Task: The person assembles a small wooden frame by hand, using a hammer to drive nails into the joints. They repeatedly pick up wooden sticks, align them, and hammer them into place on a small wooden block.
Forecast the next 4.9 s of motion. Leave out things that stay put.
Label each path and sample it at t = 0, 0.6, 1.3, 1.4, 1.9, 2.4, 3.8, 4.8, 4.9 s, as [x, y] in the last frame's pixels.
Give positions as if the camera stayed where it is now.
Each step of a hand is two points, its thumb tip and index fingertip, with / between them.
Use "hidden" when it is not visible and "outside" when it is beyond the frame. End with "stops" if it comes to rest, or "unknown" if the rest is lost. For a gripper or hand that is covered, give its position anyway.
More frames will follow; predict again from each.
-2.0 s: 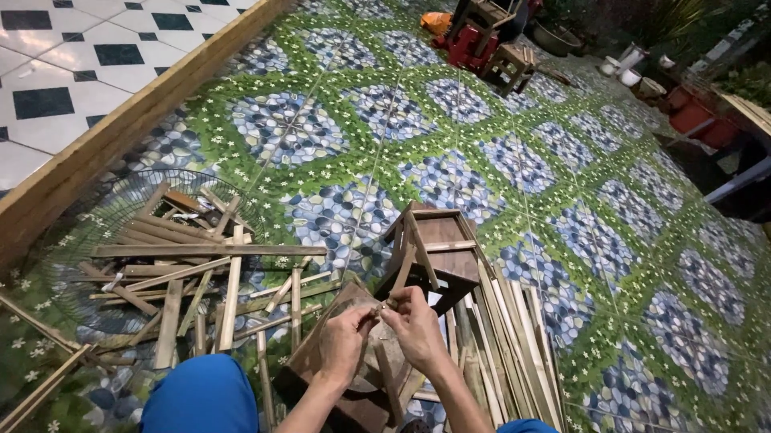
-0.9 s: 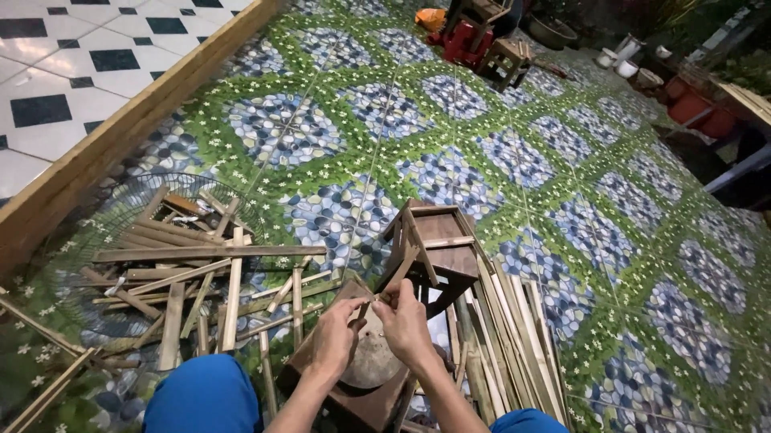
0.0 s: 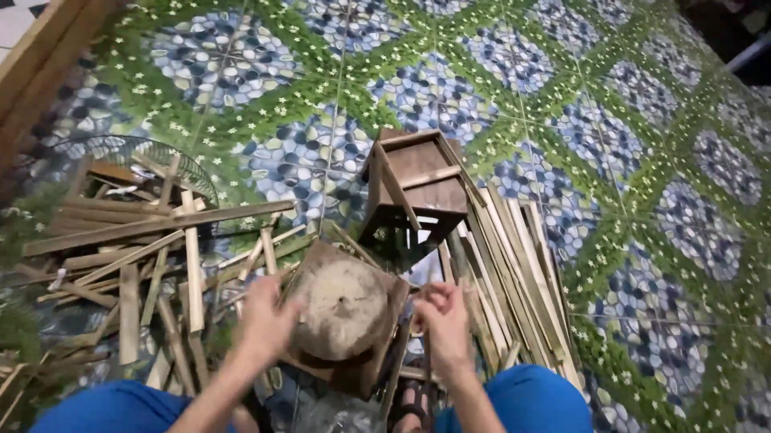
wooden frame section with long crossbars: [425, 331] [388, 298] [367, 305] [365, 306] [353, 307] [340, 310] [238, 351] [249, 395] [262, 391]
wooden stick with short crosspiece: [396, 370] hidden hidden hidden hidden [399, 379] [339, 312] [414, 327] [413, 318]
left hand: [301, 301]/[282, 270] [344, 317]/[339, 316] [363, 299]/[354, 309] unknown
right hand: [419, 303]/[429, 287] [400, 294]/[389, 286] [370, 305]/[366, 291] [394, 294]/[393, 282] [439, 220]/[442, 218] [380, 391]/[393, 399] [336, 365]/[358, 343] [426, 384]/[405, 389] [426, 376]/[405, 374]

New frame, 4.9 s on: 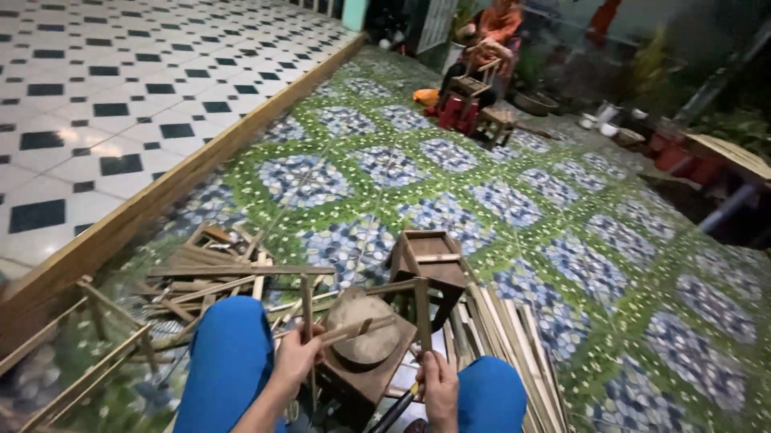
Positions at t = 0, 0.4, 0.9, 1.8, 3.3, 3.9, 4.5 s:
wooden frame section with long crossbars: [325, 337] [328, 336] [310, 331] [323, 333] [335, 345] stops
wooden stick with short crosspiece: [423, 315] [409, 310] [415, 326] [412, 330] [417, 328] [417, 325] [417, 321]
left hand: [321, 336]/[324, 336] [323, 342]/[326, 333] [306, 336]/[310, 325] [319, 339]/[324, 321] [325, 343]/[334, 327] stops
right hand: [429, 354]/[415, 355] [412, 348]/[406, 340] [418, 348]/[408, 349] [414, 350]/[410, 339] [417, 347]/[422, 329] stops

